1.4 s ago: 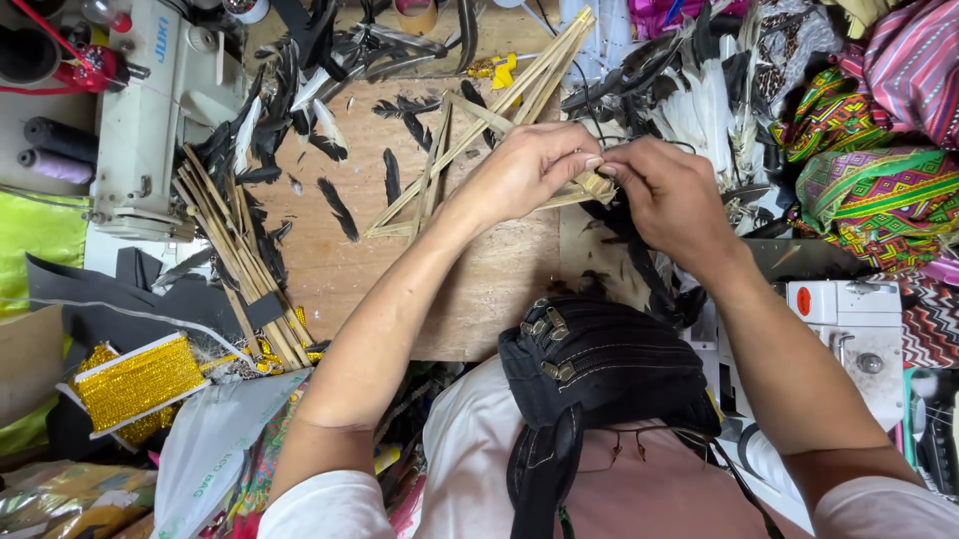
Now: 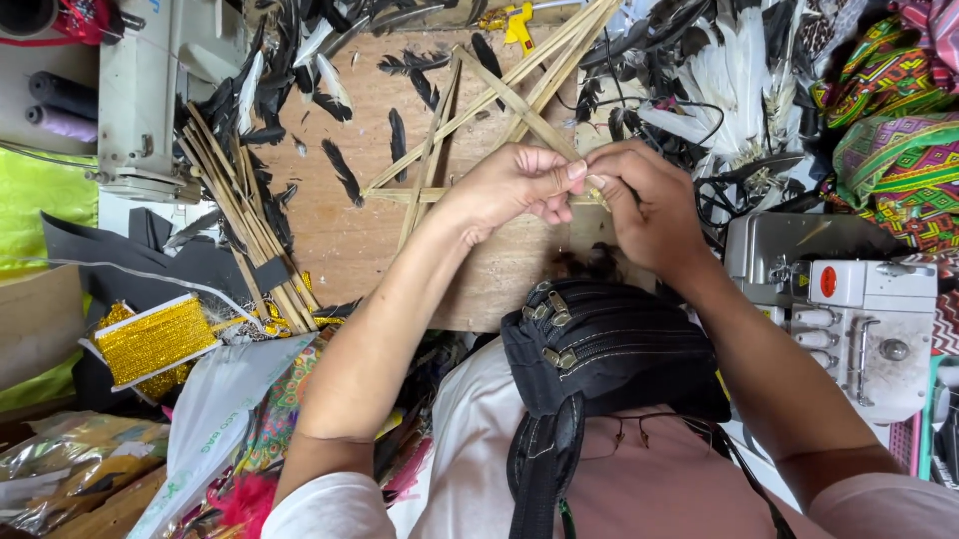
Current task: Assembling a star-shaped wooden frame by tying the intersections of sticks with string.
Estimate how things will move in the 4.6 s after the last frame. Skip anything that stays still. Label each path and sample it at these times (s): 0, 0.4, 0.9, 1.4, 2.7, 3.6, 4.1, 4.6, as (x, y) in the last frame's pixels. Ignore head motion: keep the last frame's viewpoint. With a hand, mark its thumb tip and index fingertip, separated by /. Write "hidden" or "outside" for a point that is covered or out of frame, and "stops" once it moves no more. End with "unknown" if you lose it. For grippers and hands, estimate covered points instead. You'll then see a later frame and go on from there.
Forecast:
star-shaped wooden stick frame: (487, 132) (483, 136) (480, 135) (472, 135) (475, 130) stops
thin clear string: (586, 178) (593, 166) (573, 171) (569, 154) (567, 158) (568, 148) (566, 147) (562, 141)
left hand: (584, 170)/(579, 189) (590, 160)/(600, 167) (579, 146)/(586, 156) (560, 137)/(568, 145) (567, 149)/(574, 152) (555, 135)/(557, 141) (559, 144)/(571, 140) (562, 126)/(566, 134)
right hand: (590, 172)/(582, 177) (597, 157)/(591, 160) (582, 156)/(570, 155) (612, 106)/(576, 101) (569, 163)/(556, 158) (581, 146)/(576, 145) (573, 135)/(571, 132) (567, 141)/(562, 127)

